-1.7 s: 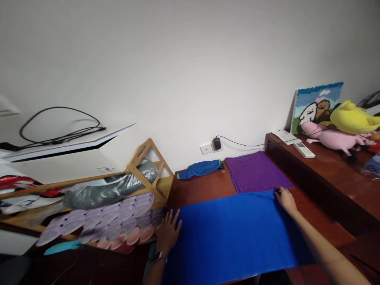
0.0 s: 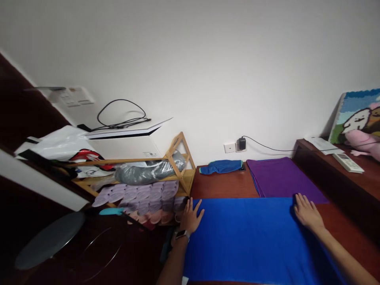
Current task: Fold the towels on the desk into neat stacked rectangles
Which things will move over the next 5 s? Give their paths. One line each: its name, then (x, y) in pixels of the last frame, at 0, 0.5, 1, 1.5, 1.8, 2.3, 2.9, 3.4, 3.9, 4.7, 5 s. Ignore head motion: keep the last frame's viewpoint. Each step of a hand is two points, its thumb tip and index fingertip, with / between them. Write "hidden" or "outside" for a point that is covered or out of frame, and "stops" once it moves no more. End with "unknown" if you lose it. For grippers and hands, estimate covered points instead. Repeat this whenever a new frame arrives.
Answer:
right hand: (293, 205)/(294, 195) (234, 212)/(234, 200) (301, 210)/(301, 199) (281, 206)/(280, 193) (234, 211)/(233, 200) (303, 210)/(303, 199) (240, 209)/(241, 197) (289, 208)/(290, 198) (287, 204)/(289, 195) (300, 211)/(302, 198) (290, 207)/(293, 194)

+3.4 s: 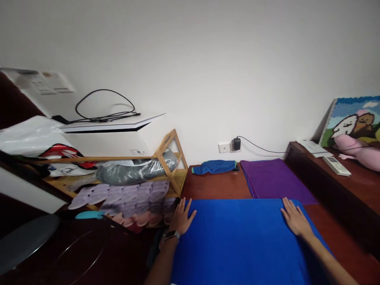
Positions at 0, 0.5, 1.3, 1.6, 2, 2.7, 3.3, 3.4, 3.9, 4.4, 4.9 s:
left hand: (194, 211)/(191, 199) (195, 212)/(191, 200) (195, 211)/(191, 200) (196, 212)/(191, 200) (195, 211)/(191, 199) (195, 212)/(194, 200) (201, 236)/(202, 220) (201, 236)/(202, 221) (191, 265)/(193, 246) (192, 264)/(194, 245) (199, 242)/(201, 227)
right hand: (281, 210)/(282, 200) (280, 206)/(281, 197) (292, 213)/(293, 200) (282, 209)/(285, 196) (236, 216)/(237, 204) (270, 212)/(270, 200) (294, 228)/(293, 215) (301, 226)/(301, 213) (243, 252)/(240, 231) unknown

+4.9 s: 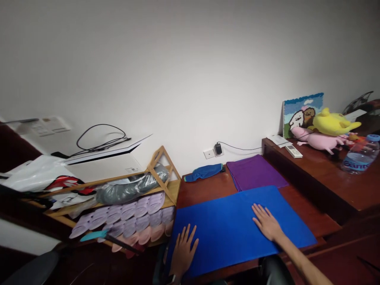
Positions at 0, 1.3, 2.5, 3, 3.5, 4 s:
blue towel: (234, 229) (241, 228) (202, 248) (204, 247) (194, 254) (211, 257)
left hand: (195, 238)/(196, 225) (303, 250)/(296, 238) (169, 282)/(173, 281) outside (154, 279)/(156, 278) (145, 252)/(149, 239)
right hand: (253, 218)/(251, 206) (276, 191)/(272, 186) (180, 210)/(177, 212) (181, 217)/(178, 216) (192, 205)/(194, 202) (247, 206)/(245, 199)

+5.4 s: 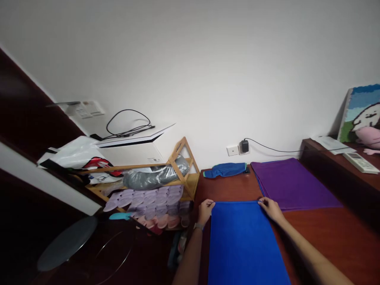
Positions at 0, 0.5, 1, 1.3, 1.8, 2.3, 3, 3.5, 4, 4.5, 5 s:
blue towel: (242, 240) (242, 233) (243, 231) (232, 233) (235, 238) stops
left hand: (216, 200)/(214, 203) (218, 197)/(219, 192) (225, 205)/(223, 196) (207, 221)/(201, 212) (205, 261)/(196, 250) (220, 241)/(217, 226) (238, 212)/(237, 202) (214, 212)/(211, 202) (254, 213)/(252, 202) (211, 213)/(207, 203) (211, 211)/(208, 201)
right hand: (258, 199)/(259, 202) (254, 195)/(253, 190) (241, 199)/(240, 190) (246, 226)/(251, 213) (254, 218)/(252, 205) (251, 212)/(253, 200) (253, 210)/(254, 200) (253, 211)/(256, 201) (255, 213)/(254, 202) (254, 211)/(256, 200) (257, 225)/(258, 212)

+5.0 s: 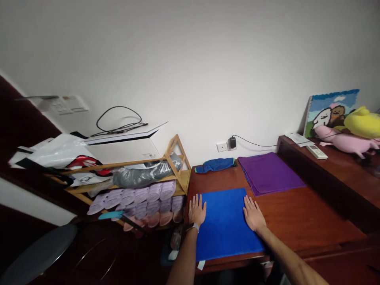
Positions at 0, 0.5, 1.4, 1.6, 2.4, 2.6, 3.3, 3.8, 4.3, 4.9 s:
left hand: (203, 203)/(200, 195) (228, 218)/(225, 206) (239, 226)/(238, 212) (226, 232)/(222, 218) (206, 239)/(204, 224) (229, 235)/(227, 219) (209, 233)/(203, 220) (216, 230)/(212, 215) (214, 218)/(210, 207) (204, 220)/(199, 209)
right hand: (244, 208)/(245, 198) (244, 209)/(244, 199) (248, 224)/(248, 211) (248, 224)/(248, 211) (250, 236)/(249, 220) (249, 235)/(249, 220) (248, 226)/(247, 213) (244, 216)/(245, 204) (244, 216)/(245, 205) (241, 205)/(243, 195)

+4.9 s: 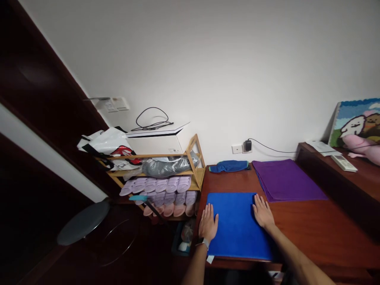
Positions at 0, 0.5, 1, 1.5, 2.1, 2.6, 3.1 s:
blue towel: (236, 224) (235, 224) (237, 226) (237, 226) (237, 225) (236, 225) (259, 238)
left hand: (216, 215)/(212, 204) (242, 208)/(240, 197) (213, 202)/(212, 193) (225, 222)/(223, 208) (207, 225)/(205, 212) (208, 260)/(211, 246) (216, 248)/(219, 246)
right hand: (254, 206)/(256, 197) (253, 206)/(254, 197) (253, 206)/(254, 197) (253, 206)/(255, 198) (256, 216)/(256, 205) (277, 269)/(263, 257) (327, 264)/(300, 244)

